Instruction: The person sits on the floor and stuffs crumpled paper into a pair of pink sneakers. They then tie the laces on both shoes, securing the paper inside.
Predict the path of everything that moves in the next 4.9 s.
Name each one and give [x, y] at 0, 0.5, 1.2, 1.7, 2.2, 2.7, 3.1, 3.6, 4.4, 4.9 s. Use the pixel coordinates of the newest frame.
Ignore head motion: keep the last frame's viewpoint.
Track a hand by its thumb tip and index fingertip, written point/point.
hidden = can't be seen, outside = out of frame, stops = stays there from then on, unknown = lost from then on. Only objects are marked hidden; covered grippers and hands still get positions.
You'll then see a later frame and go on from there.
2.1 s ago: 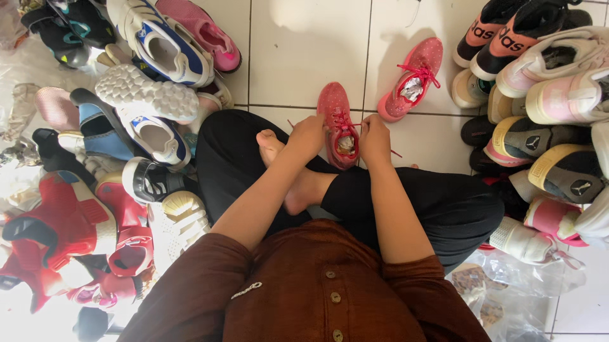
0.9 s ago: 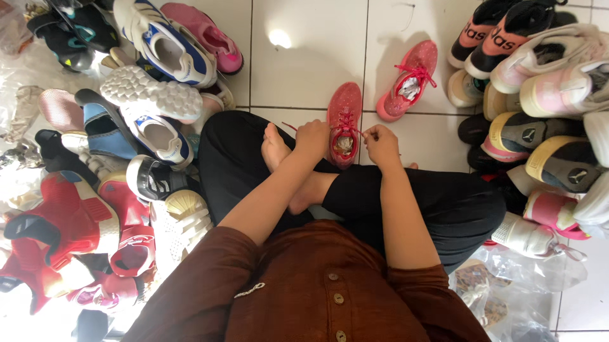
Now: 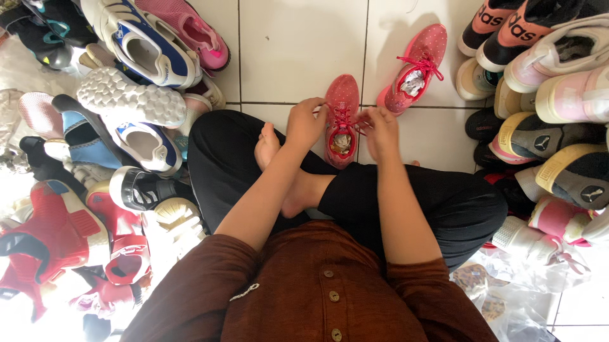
left hand: [324, 106]/[326, 104] [334, 111]/[346, 108] [330, 109]/[334, 103] [339, 108]/[346, 105] [349, 120]/[349, 108] [352, 127]/[345, 119] [341, 114]/[337, 117] [340, 116]/[340, 117] [344, 133]/[343, 123] [344, 129]/[346, 127]
right hand: [368, 109]/[367, 115] [358, 112]/[352, 117] [347, 122]/[345, 119] [348, 123]/[348, 117] [345, 127]/[348, 115] [350, 119]/[352, 114] [348, 120]/[347, 117] [347, 118]/[349, 113] [347, 117]/[345, 118] [352, 120]/[351, 121]

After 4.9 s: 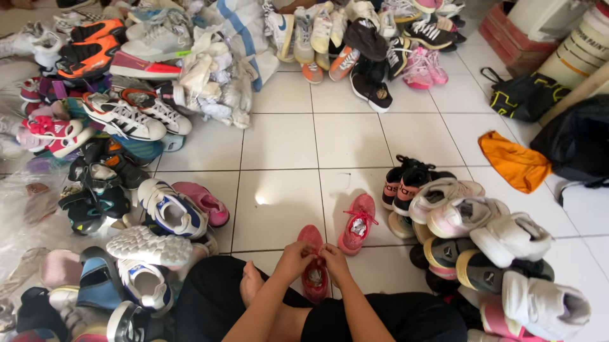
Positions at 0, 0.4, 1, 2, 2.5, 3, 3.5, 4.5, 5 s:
left hand: [314, 257]/[315, 256] [315, 263]/[311, 261] [295, 256]/[296, 255] [301, 250]/[300, 247] [296, 244]/[297, 245] [285, 258]/[282, 258] [288, 249]/[285, 248] [284, 250]/[283, 251] [289, 242]/[291, 242]
right hand: [320, 255]/[319, 255] [323, 263]/[324, 264] [329, 256]/[331, 256] [322, 246]/[325, 246] [324, 245]/[327, 243] [325, 256]/[324, 254] [333, 248]/[336, 247] stops

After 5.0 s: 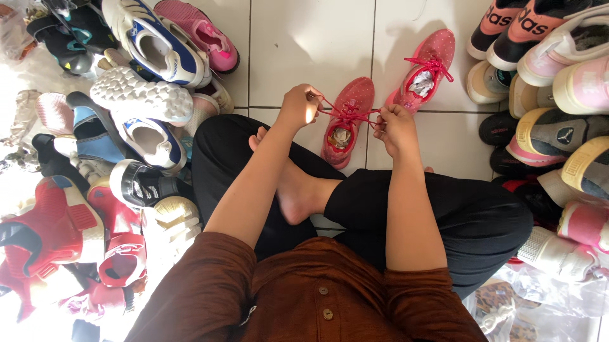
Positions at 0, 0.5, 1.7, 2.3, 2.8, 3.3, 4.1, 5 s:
left hand: [320, 99]/[322, 100] [310, 98]/[312, 99] [310, 98]/[310, 98] [305, 107]/[302, 110] [316, 113]/[317, 107] [322, 124]/[314, 130] [326, 127]/[327, 125] [339, 103]/[342, 102]
right hand: [383, 109]/[382, 111] [383, 114]/[381, 113] [384, 111]/[382, 112] [383, 119]/[382, 118] [380, 123]/[381, 115] [372, 114]/[365, 128] [364, 125]/[363, 119] [369, 107]/[375, 106]

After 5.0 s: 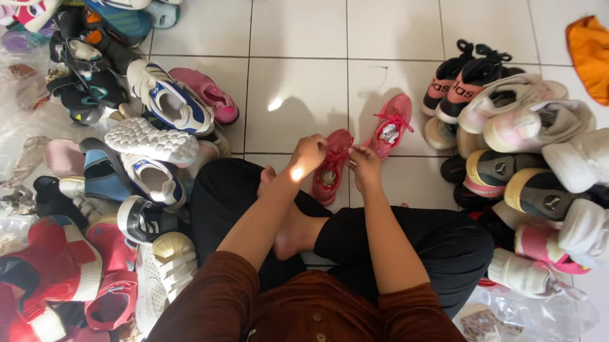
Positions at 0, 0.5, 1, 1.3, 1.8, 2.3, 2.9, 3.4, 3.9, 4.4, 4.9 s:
left hand: [324, 148]/[326, 147] [338, 147]/[335, 140] [338, 151]/[339, 145] [341, 156]/[337, 147] [333, 148]/[330, 147] [334, 157]/[334, 155] [336, 154]/[335, 154] [331, 152]/[327, 149] [308, 152]/[309, 154] [301, 143]/[302, 142] [322, 168]/[313, 158]
right hand: [349, 150]/[354, 150] [345, 150]/[350, 147] [341, 152]/[346, 146] [340, 152]/[346, 151] [333, 156]/[335, 154] [337, 153]/[338, 150] [338, 150]/[339, 150] [338, 154]/[341, 153] [350, 168]/[353, 170] [353, 178]/[358, 175] [345, 182]/[351, 178]

